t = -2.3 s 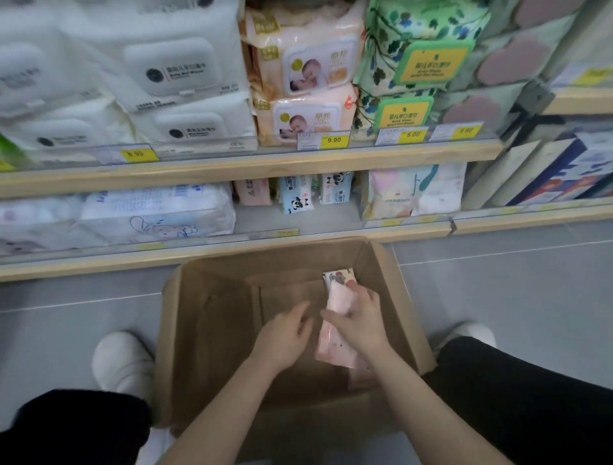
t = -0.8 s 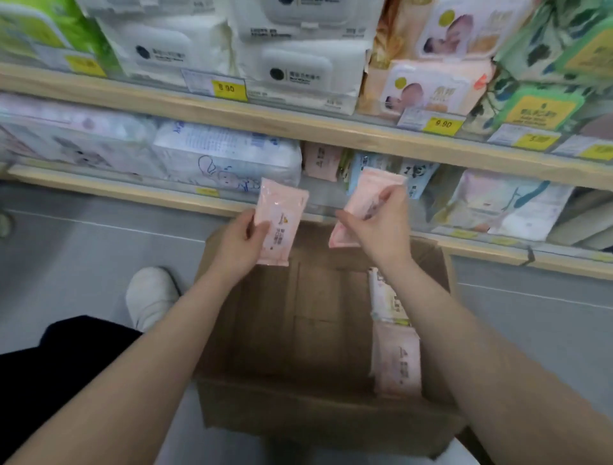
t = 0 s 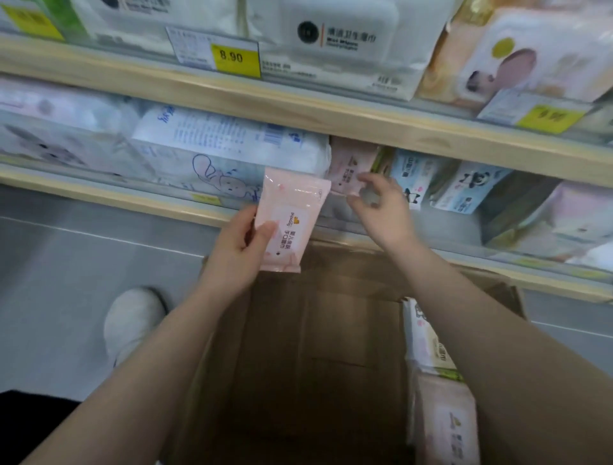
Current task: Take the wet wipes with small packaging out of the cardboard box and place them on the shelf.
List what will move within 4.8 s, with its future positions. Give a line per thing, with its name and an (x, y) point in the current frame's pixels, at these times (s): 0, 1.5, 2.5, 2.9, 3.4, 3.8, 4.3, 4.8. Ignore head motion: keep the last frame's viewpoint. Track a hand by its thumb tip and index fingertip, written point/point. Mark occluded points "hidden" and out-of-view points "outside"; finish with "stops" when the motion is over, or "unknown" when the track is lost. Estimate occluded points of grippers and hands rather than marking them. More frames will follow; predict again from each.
small pink wet wipes pack: (290, 221) (349, 176) (349, 176) (349, 176) (349, 176) (349, 176) (349, 176) hidden
small pink wet wipes pack: (448, 422) (448, 422) (368, 363) (333, 359) (342, 344) (385, 344) (384, 355) (268, 246)
small pink wet wipes pack: hidden hidden (473, 452) (425, 403) (456, 412) (448, 359) (446, 361) (360, 175)
left hand: (272, 219)/(276, 209) (377, 304)/(372, 268) (354, 362)/(349, 348) (321, 358)/(317, 347) (328, 345)/(316, 337) (386, 344)/(395, 326) (382, 340)/(396, 318) (254, 242)/(264, 223)
right hand: (349, 197)/(356, 175) (501, 288)/(499, 276) (466, 387)/(473, 353) (417, 397)/(432, 353) (459, 375)/(452, 365) (426, 335)/(432, 332) (438, 338)/(440, 321) (375, 175)/(375, 182)

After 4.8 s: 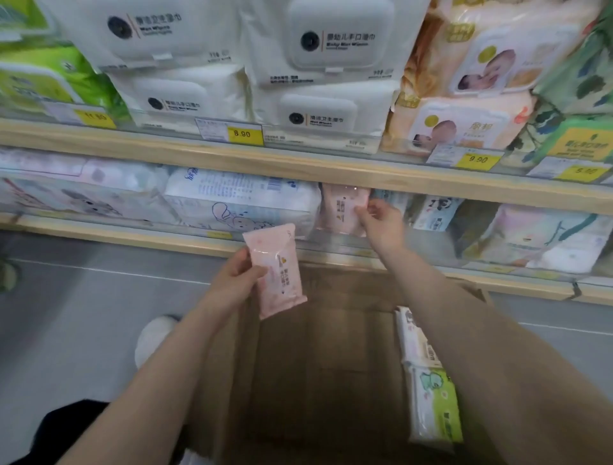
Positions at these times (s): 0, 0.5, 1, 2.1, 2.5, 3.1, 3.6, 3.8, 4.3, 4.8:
small pink wet wipes pack: (276, 270) (291, 269) (359, 243) (340, 214) stops
small pink wet wipes pack: (345, 209) (337, 210) (347, 196) hidden hidden hidden hidden hidden hidden hidden
small green and white wet wipes pack: (436, 405) (436, 405) (436, 405) (436, 405) (436, 405) (434, 407) (352, 348) (342, 348) (356, 319) (323, 249)
small cream cartoon wet wipes pack: (418, 338) (418, 338) (418, 338) (418, 338) (418, 338) (418, 338) (415, 333) (410, 333) (418, 309) (400, 228)
left hand: (265, 269)/(272, 252) (277, 269)/(285, 252) (304, 275)/(304, 252) (375, 336)/(367, 304) (435, 399)/(419, 382) (408, 394)/(412, 396) (333, 346)/(336, 346) (323, 345)/(325, 346) (333, 316)/(337, 318) (299, 248)/(302, 249)
right hand: (357, 208)/(358, 213) (351, 224)/(356, 215) (370, 249)/(371, 242) (496, 319)/(489, 302) (505, 369)/(500, 339) (504, 370)/(501, 340) (423, 339)/(431, 317) (405, 337)/(428, 326) (412, 327)/(436, 293) (390, 242)/(402, 238)

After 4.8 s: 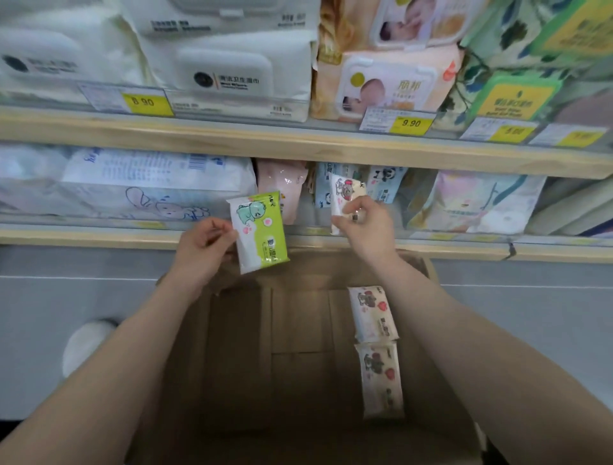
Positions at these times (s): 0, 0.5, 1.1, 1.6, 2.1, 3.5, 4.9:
small green and white wet wipes pack: (259, 231) (267, 241) (337, 191) (329, 194) stops
small cream cartoon wet wipes pack: (347, 202) (332, 189) hidden hidden hidden hidden hidden
small cream cartoon wet wipes pack: (380, 380) (380, 380) (380, 380) (380, 380) (380, 380) (299, 327) (323, 240)
small cream cartoon wet wipes pack: (373, 314) (373, 314) (373, 314) (373, 314) (373, 314) (373, 310) (404, 199)
left hand: (233, 232)/(235, 233) (241, 240)/(242, 242) (281, 268)/(278, 243) (282, 266)/(279, 238) (346, 300)/(340, 271) (288, 327)/(280, 321) (311, 236)/(299, 229)
right hand: (332, 218)/(344, 213) (328, 206)/(333, 189) (345, 199)/(353, 206) (342, 203)/(356, 196) (436, 306)/(434, 289) (365, 316)/(373, 295) (377, 214)/(393, 217)

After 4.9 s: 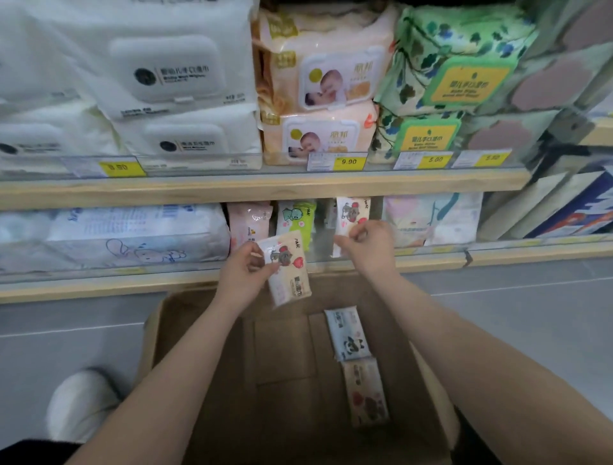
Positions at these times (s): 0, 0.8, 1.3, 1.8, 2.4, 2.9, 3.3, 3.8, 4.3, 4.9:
small cream cartoon wet wipes pack: (286, 268) (295, 271) (341, 243) (333, 222) (348, 219) stops
small cream cartoon wet wipes pack: (351, 224) (342, 207) (342, 207) (342, 207) hidden hidden hidden hidden hidden hidden
small cream cartoon wet wipes pack: (365, 391) (365, 391) (365, 391) (365, 391) (365, 391) (365, 391) (365, 391) (364, 394) (288, 364) (271, 360)
left hand: (276, 265)/(266, 260) (283, 268)/(276, 263) (323, 263)/(314, 254) (293, 315)/(283, 275) (295, 316)/(283, 277) (312, 328)/(307, 294) (349, 402)/(337, 376) (357, 392)/(346, 384) (277, 368)/(272, 355) (263, 362)/(257, 352)
right hand: (335, 239)/(349, 240) (332, 259)/(334, 248) (331, 271)/(348, 259) (347, 225)/(348, 224) (355, 234)/(354, 225) (403, 311)/(398, 295) (414, 346)/(407, 331) (414, 346)/(408, 331) (359, 338)/(360, 310) (332, 340)/(353, 319)

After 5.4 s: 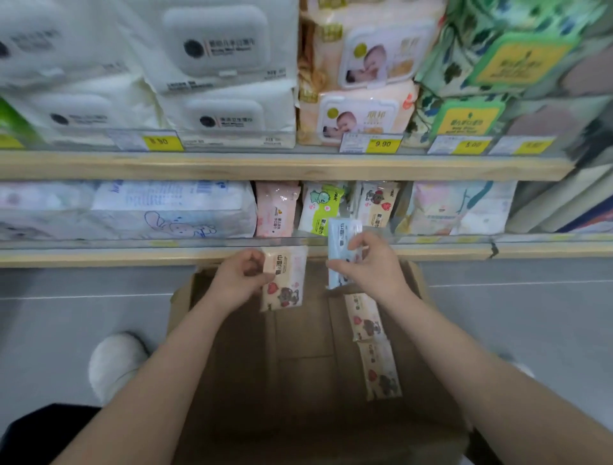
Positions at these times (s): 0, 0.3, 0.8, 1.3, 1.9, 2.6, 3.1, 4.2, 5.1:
small blue panda wet wipes pack: (344, 251) (331, 203) (316, 213) (321, 205) (320, 190) stops
small cream cartoon wet wipes pack: (284, 277) (255, 263) (257, 262) (257, 261) (322, 221) (325, 211) stops
small cream cartoon wet wipes pack: (380, 369) (380, 369) (380, 369) (380, 369) (380, 369) (380, 369) (380, 369) (383, 371) (293, 336)
left hand: (270, 278)/(266, 268) (242, 263)/(237, 254) (242, 260)/(240, 249) (244, 258)/(241, 248) (293, 235)/(287, 224) (283, 283)/(283, 250) (350, 303)/(351, 270) (369, 371)/(382, 357) (285, 336)/(284, 318)
right hand: (328, 263)/(349, 251) (314, 216)/(327, 215) (324, 225)/(322, 226) (322, 227)/(311, 216) (327, 228)/(324, 220) (368, 230)/(365, 220) (439, 306)/(435, 292) (436, 332)/(433, 323) (359, 318)/(373, 305)

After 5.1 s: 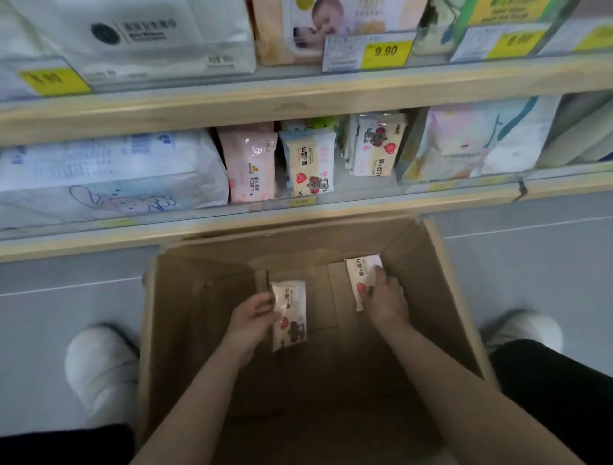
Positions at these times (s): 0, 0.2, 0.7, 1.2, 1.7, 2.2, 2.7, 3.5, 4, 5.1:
small cream cartoon wet wipes pack: (289, 314) (292, 316) (312, 285) (315, 231) (312, 218) (319, 214) (423, 229) (464, 123) (384, 154) (375, 139)
small cream cartoon wet wipes pack: (365, 281) (363, 285) (392, 262) (416, 184) (382, 151) (378, 156) hidden hidden (391, 116) (391, 116)
left hand: (279, 316)/(277, 294) (279, 316)/(282, 295) (295, 289)/(300, 261) (296, 232)/(298, 205) (292, 215)/(296, 192) (298, 215)/(302, 188) (383, 238)/(404, 191) (481, 53)/(478, 68) (375, 165)/(379, 144) (359, 139)/(357, 116)
right hand: (364, 284)/(379, 267) (357, 292)/(379, 270) (393, 270)/(393, 250) (432, 181)/(429, 172) (403, 155)/(391, 158) (386, 166)/(389, 160) (468, 235)/(447, 227) (495, 124)/(489, 136) (402, 158)/(397, 158) (386, 155)/(393, 116)

